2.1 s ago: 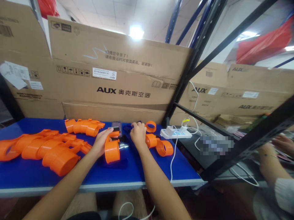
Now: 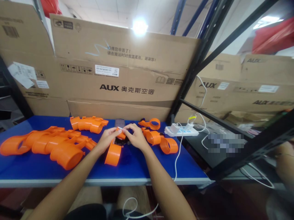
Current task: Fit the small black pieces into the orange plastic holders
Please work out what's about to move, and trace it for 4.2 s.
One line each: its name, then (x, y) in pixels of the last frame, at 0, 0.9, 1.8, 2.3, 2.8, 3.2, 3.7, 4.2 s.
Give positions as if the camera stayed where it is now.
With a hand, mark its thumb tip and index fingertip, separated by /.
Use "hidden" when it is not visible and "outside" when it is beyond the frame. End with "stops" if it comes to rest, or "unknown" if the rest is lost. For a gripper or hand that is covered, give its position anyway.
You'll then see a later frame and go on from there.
orange plastic holder: (114, 150) (102, 136) (113, 125) (104, 124) (103, 126) (104, 126) (105, 127) (100, 128)
orange plastic holder: (153, 137) (153, 137) (153, 137) (153, 137) (149, 134) (148, 132) (150, 130) (148, 118)
left hand: (121, 130)/(122, 131) (104, 116)/(107, 119) (119, 129)/(116, 123) (107, 122)/(103, 124) (106, 126)/(102, 124) (105, 126)/(107, 123) (109, 128)/(101, 129) (121, 116)/(120, 111)
right hand: (124, 130)/(123, 131) (130, 138)/(130, 139) (118, 139)/(115, 138) (134, 125)/(131, 126) (147, 130)/(150, 128) (149, 128)/(152, 132) (150, 126)/(154, 127) (148, 117)/(150, 115)

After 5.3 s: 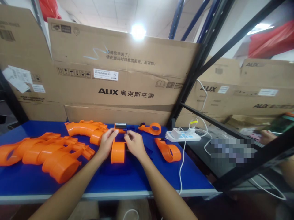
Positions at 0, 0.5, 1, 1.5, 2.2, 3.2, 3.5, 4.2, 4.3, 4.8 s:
orange plastic holder: (118, 149) (118, 150) (117, 152) (114, 149) (116, 151) (117, 155) (117, 156) (116, 151) (119, 151) (119, 154)
translucent blue plastic cover: hidden hidden (131, 148) (140, 146) (141, 150) stops
left hand: (118, 130)/(119, 130) (118, 131)/(119, 132) (115, 130)/(112, 137) (114, 129)/(116, 136) (118, 131)/(118, 138) (119, 132)/(119, 135) (119, 132)/(118, 137) (119, 129)/(122, 132) (120, 129)/(123, 133) (120, 132)/(123, 136)
right hand: (126, 134)/(126, 139) (126, 134)/(128, 142) (126, 136)/(128, 142) (140, 135)/(140, 136) (139, 140)/(143, 134) (124, 137)/(123, 127) (124, 137)/(123, 127) (124, 137)/(121, 128) (125, 138)/(122, 130) (124, 139)/(123, 132)

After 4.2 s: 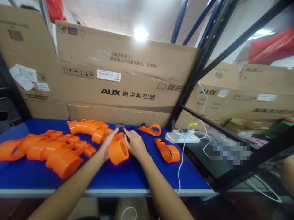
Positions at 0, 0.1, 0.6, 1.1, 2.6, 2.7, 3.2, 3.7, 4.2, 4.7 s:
orange plastic holder: (118, 149) (121, 149) (120, 152) (118, 154) (117, 155) (117, 156) (115, 152) (116, 154) (116, 156) (114, 154)
small black roller: hidden hidden hidden (118, 131) (119, 134) (120, 135) (123, 131) (125, 142) hidden hidden
right hand: (126, 136)/(123, 128) (126, 137)/(123, 129) (125, 138)/(124, 132) (125, 137)/(124, 130) (139, 126)/(139, 127) (138, 124)/(138, 125) (124, 134)/(122, 131) (127, 143)/(126, 141) (124, 133)/(122, 132) (127, 132)/(128, 135)

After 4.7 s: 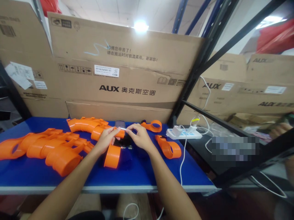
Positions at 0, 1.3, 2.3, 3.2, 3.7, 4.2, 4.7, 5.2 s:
orange plastic holder: (113, 152) (115, 141) (109, 128) (106, 130) (104, 127) stops
orange plastic holder: (153, 126) (153, 126) (153, 126) (153, 126) (149, 126) (151, 127) (154, 117) (122, 123)
small black roller: hidden hidden hidden hidden hidden hidden (146, 112) (114, 114)
row of orange plastic holders: (85, 125) (85, 125) (77, 124) stops
right hand: (127, 130)/(127, 132) (117, 149)/(116, 132) (110, 127)/(110, 125) (109, 130)/(109, 132) (149, 121)/(152, 119) (152, 126)/(153, 121) (154, 113)/(158, 111) (121, 125)/(125, 117)

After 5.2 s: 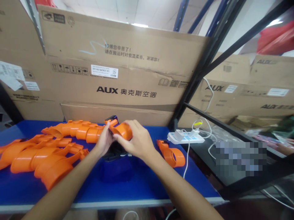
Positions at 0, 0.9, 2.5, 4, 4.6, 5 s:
orange plastic holder: (120, 130) (118, 151) hidden (114, 154) (115, 158) (113, 156)
small black roller: (112, 119) (120, 126) hidden (117, 131) (119, 132) (116, 129)
left hand: (110, 122)/(119, 122) (118, 129)/(120, 127) unknown
right hand: (120, 132)/(124, 123) (126, 135)/(128, 139) (143, 136)/(141, 135) (123, 136)/(122, 131) (125, 139)/(123, 131) (124, 138)/(121, 128)

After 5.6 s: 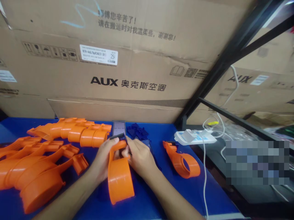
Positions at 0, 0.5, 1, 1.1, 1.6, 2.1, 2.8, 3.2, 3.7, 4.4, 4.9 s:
orange plastic holder: (120, 174) (120, 174) (115, 176) (116, 176) (107, 168) (110, 169) (114, 171) (107, 167) (102, 162) (107, 164) (107, 165)
small black roller: (117, 136) (118, 135) (120, 139) (121, 139) (114, 134) (116, 135) (119, 137) (128, 137) (122, 151) stops
small blue plastic clip: (126, 139) (126, 139) (129, 141) (130, 141) (142, 136) (155, 131) hidden hidden hidden hidden hidden
left hand: (120, 138)/(121, 147) (120, 136)/(118, 144) (120, 138)/(120, 143) (120, 138)/(121, 142) (114, 133)/(112, 142) unknown
right hand: (126, 147)/(123, 135) (127, 146)/(124, 136) (128, 147)/(126, 137) (129, 147)/(126, 138) (142, 134)/(138, 138) (155, 129)/(152, 125) (134, 141)/(130, 131) (133, 142)/(131, 137) (128, 153)/(127, 152) (126, 154)/(123, 148) (125, 158)/(127, 153)

